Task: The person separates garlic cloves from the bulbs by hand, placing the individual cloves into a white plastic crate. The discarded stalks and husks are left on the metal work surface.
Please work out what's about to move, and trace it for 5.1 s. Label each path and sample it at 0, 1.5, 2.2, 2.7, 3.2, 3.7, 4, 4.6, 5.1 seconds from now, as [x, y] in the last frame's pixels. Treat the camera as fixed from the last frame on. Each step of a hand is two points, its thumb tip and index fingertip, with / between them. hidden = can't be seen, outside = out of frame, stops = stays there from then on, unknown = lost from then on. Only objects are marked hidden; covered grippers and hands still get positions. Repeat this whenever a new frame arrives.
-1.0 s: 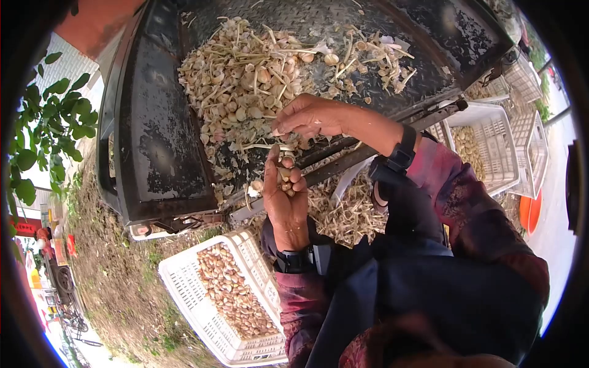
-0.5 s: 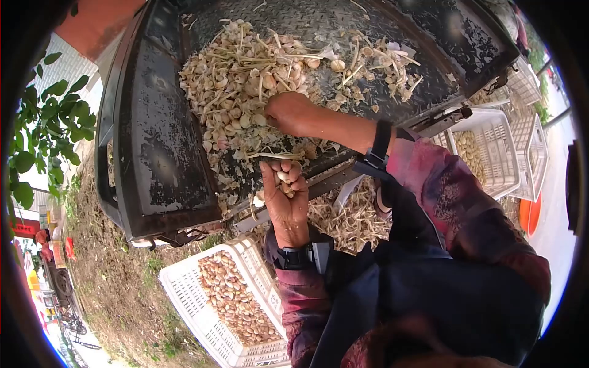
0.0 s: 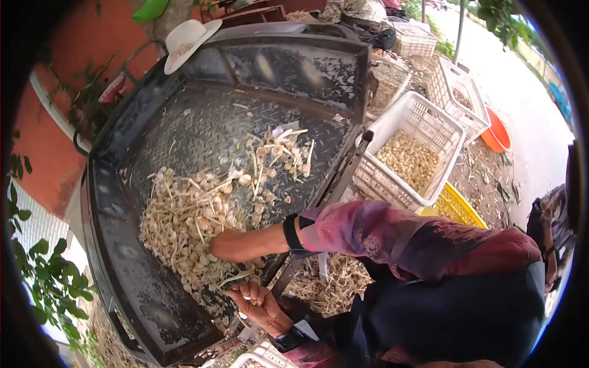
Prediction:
handful of garlic cloves: [250, 297] [263, 257] [239, 265] [234, 269] [242, 268] [229, 276] [238, 268] hidden hidden
garlic piece with pale husk: hidden hidden hidden hidden hidden [218, 242] [218, 254] [236, 315] hidden
left hand: [228, 294]/[235, 289] [248, 243]/[253, 246] [221, 259]/[225, 252] [213, 265]/[221, 261] [217, 262]/[226, 252] [205, 276]/[214, 268] [216, 263]/[224, 255] [226, 319]/[240, 297] [243, 349]/[257, 345]
right hand: [227, 253]/[228, 249] [243, 230]/[244, 236] [262, 250]/[267, 244] [231, 233]/[228, 228] [221, 254]/[218, 247] [222, 247]/[218, 239] [221, 259]/[212, 251] [247, 311]/[227, 308] [299, 357]/[295, 359]

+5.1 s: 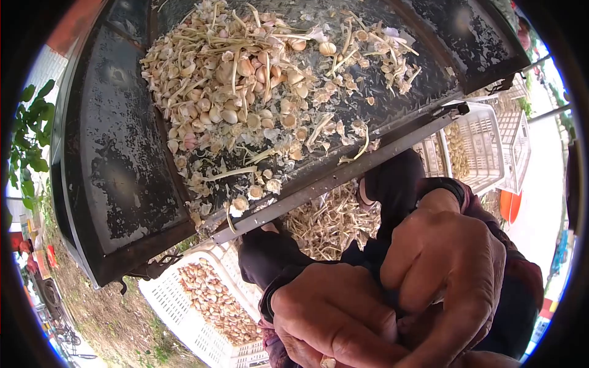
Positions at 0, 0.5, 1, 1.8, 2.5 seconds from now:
left hand: outside/[401, 360] [208, 312]/[209, 299] [193, 300]/[196, 294] [246, 131]/[262, 123] [252, 125]/[272, 118]
right hand: [411, 363]/outside [309, 152]/[298, 138] [319, 122]/[317, 116] [313, 46]/[312, 63] [310, 87]/[310, 90]

